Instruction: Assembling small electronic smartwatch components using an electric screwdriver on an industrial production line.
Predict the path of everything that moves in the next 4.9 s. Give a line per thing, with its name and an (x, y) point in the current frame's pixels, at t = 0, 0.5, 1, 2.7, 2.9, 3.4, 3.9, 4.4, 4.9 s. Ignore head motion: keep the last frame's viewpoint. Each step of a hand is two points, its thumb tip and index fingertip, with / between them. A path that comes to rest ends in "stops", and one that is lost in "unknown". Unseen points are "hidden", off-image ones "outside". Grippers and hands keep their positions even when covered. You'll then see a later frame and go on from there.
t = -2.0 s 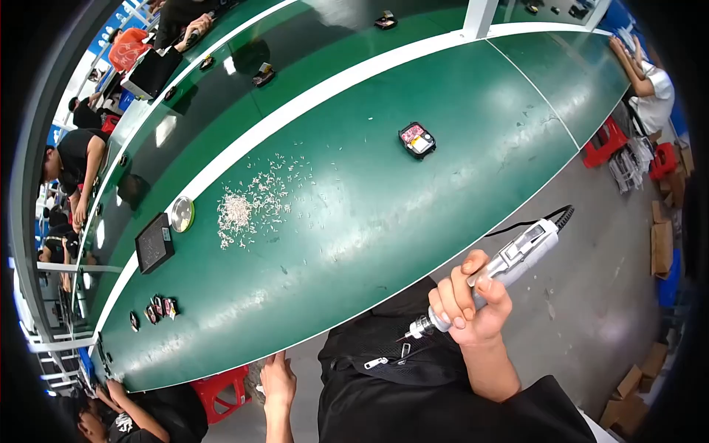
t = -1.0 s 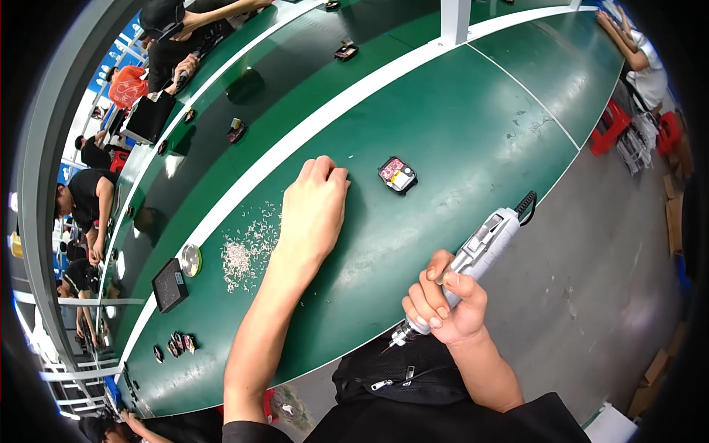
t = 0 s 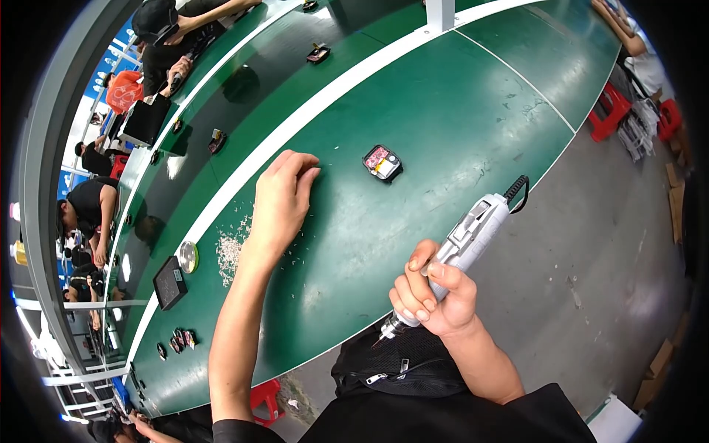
silver electric screwdriver: (454, 257) (456, 257) (448, 265) (419, 302) (435, 276) (430, 260) (433, 251) (450, 277) (448, 292)
open black smartwatch case: (217, 140) (217, 140) (217, 140) (217, 140) (217, 140) (217, 140) (164, 183) (366, 246) (379, 256)
left hand: (309, 169)/(310, 161) (326, 170)/(327, 164) (282, 260)/(283, 254) (354, 330)/(349, 331) (304, 325)/(314, 297) (183, 194)/(172, 194) (185, 193)/(181, 181) (356, 264)/(369, 241) (369, 268)/(374, 249)
right hand: (437, 269)/(417, 269) (437, 267)/(420, 267) (439, 269)/(421, 266) (464, 265)/(438, 278) (475, 225)/(447, 242) (441, 239)/(433, 250) (434, 246)/(425, 254) (446, 271)/(435, 281) (434, 290)/(428, 300)

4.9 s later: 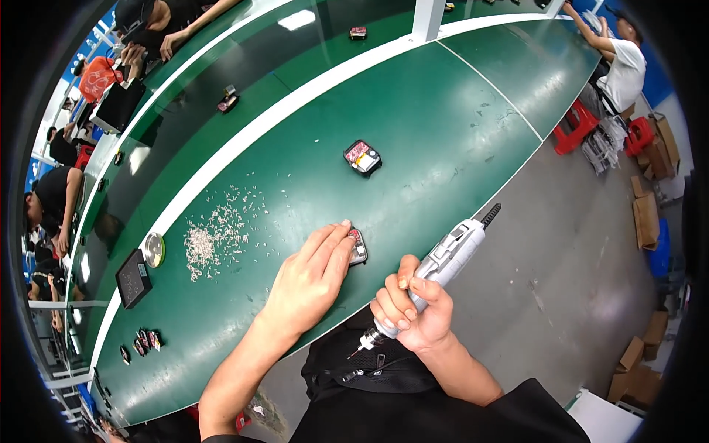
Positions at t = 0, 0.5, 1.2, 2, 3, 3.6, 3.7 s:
silver electric screwdriver: (430, 279) (416, 288) (431, 274) (466, 228) (445, 221) (441, 228) (441, 227)
open black smartwatch case: (354, 247) (364, 247) (380, 262) (389, 272) (395, 277) stops
left hand: (345, 259)/(352, 238) (351, 254)/(346, 244) (363, 280)/(371, 256) (364, 294)/(367, 268) (370, 294)/(368, 263) (371, 301)/(374, 269) (371, 301)/(374, 268)
right hand: (416, 277)/(410, 288) (412, 282)/(405, 292) (404, 278)/(397, 283) (515, 193)/(476, 203) (485, 173)/(456, 192) (481, 180)/(451, 204) (481, 180)/(451, 204)

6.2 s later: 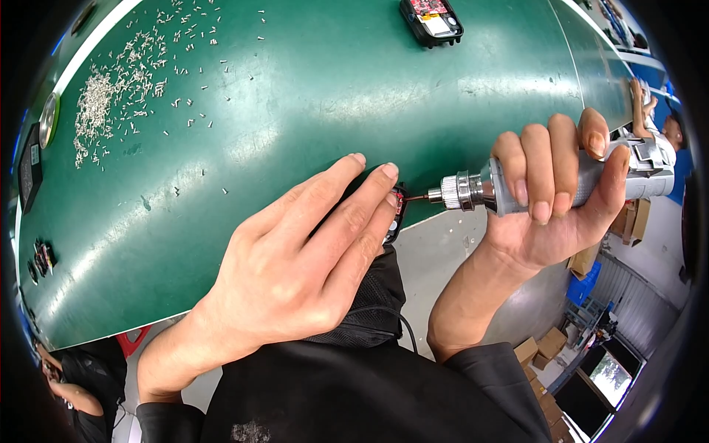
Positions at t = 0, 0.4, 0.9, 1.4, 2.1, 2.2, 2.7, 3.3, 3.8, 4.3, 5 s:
silver electric screwdriver: (554, 181) (571, 200) (634, 213) (612, 270) (517, 185) (517, 186) (519, 186) (520, 185) (525, 201) (508, 340) (475, 329)
open black smartwatch case: hidden (396, 213) (397, 219) (163, 233) (24, 258) stops
right hand: (628, 157)/(602, 150) (647, 187)/(607, 180) (561, 191)/(551, 190) (634, 282)/(611, 255) (551, 171)/(531, 178) (552, 173)/(531, 178) (556, 174)/(535, 181) (554, 169)/(535, 176) (571, 181)/(549, 188) (649, 294)/(616, 330) (613, 300)/(573, 326)

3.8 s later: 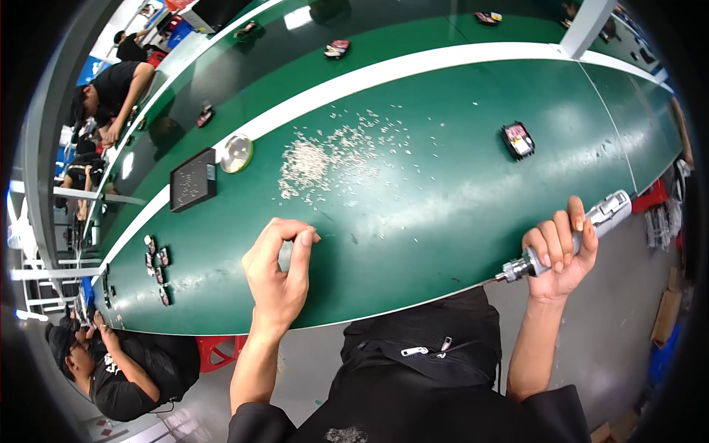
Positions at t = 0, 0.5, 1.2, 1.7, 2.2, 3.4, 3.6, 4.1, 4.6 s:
silver electric screwdriver: (568, 237) (549, 272) (537, 274) (556, 249) (563, 252) (528, 272) (531, 274) (587, 270) (589, 207)
open black smartwatch case: (205, 116) (205, 116) (205, 116) (205, 116) (179, 127) (489, 241) (493, 249) (495, 257) (497, 257)
left hand: (305, 231)/(303, 234) (408, 311)/(416, 305) (422, 302)/(420, 296) (174, 160)/(173, 157) (192, 127)/(183, 121) (469, 249)/(484, 228) (467, 265)/(486, 237) (469, 274)/(483, 243) (463, 275)/(482, 246)
right hand: (592, 218)/(581, 226) (608, 239)/(587, 252) (591, 249)/(570, 258) (583, 222)/(574, 231) (579, 232)/(570, 240) (507, 272)/(501, 276) (505, 273)/(499, 278) (583, 277)/(571, 278) (608, 190)/(586, 190)

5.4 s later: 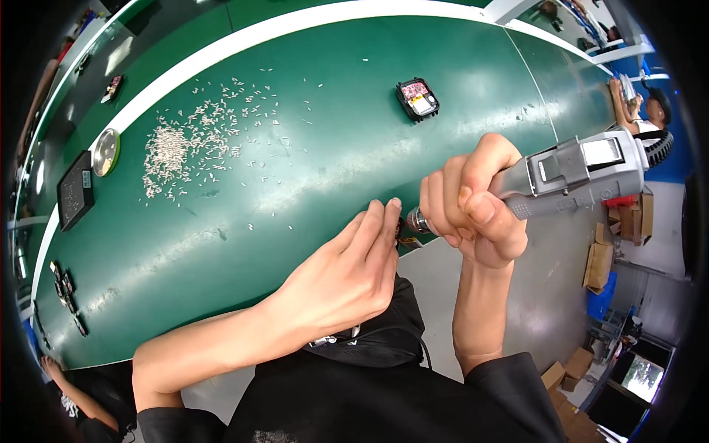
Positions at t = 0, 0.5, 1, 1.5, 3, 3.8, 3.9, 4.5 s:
silver electric screwdriver: (532, 183) (534, 216) (483, 212) (488, 217) (488, 282) (507, 246) (508, 245) (509, 255)
open black smartwatch case: (400, 233) (122, 280) hidden hidden hidden hidden hidden hidden
open black smartwatch case: (112, 89) (112, 89) (112, 89) (112, 89) (112, 89) (81, 138) (79, 140) (365, 192)
left hand: (367, 262)/(381, 228) (144, 299)/(118, 276) (144, 211)/(138, 194) (169, 246)/(164, 241) (324, 295)/(321, 301) (82, 143)/(75, 129) (80, 144)/(75, 128) (360, 219)/(384, 189)
right hand: (473, 199)/(481, 192) (561, 225)/(547, 223) (508, 200)/(494, 206) (514, 204)/(498, 210) (551, 258)/(524, 268) (529, 226)/(516, 234) (529, 228)/(517, 235) (521, 241)/(504, 248)

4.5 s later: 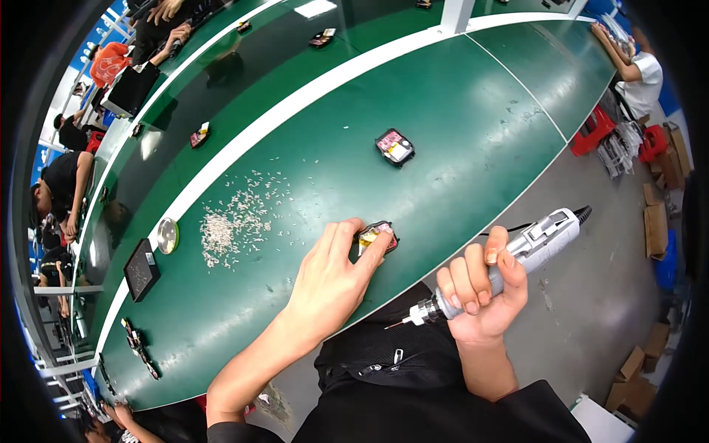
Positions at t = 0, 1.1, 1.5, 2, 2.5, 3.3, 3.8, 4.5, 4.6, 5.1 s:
silver electric screwdriver: (501, 266) (464, 272) (468, 266) (524, 237) (486, 201) (480, 214) (484, 211) (478, 215) (478, 215) (460, 255)
open black smartwatch case: (378, 239) (428, 251) (425, 250) (417, 252) (408, 253) (394, 265) hidden hidden hidden hidden
left hand: (376, 263)/(387, 234) (399, 276)/(409, 253) (390, 278)/(407, 253) (395, 281)/(401, 256) (382, 291)/(398, 260) (390, 287)/(398, 262) (195, 333)/(166, 323) (214, 277)/(208, 279) (217, 281)/(212, 286) (302, 295)/(305, 283)
right hand: (509, 249)/(495, 260) (442, 272)/(437, 280) (442, 271)/(437, 277) (548, 220)/(523, 235) (504, 166)/(477, 180) (459, 257)/(460, 245) (504, 190)/(495, 201) (491, 191)/(484, 202) (488, 191)/(481, 202) (486, 219)/(472, 239)

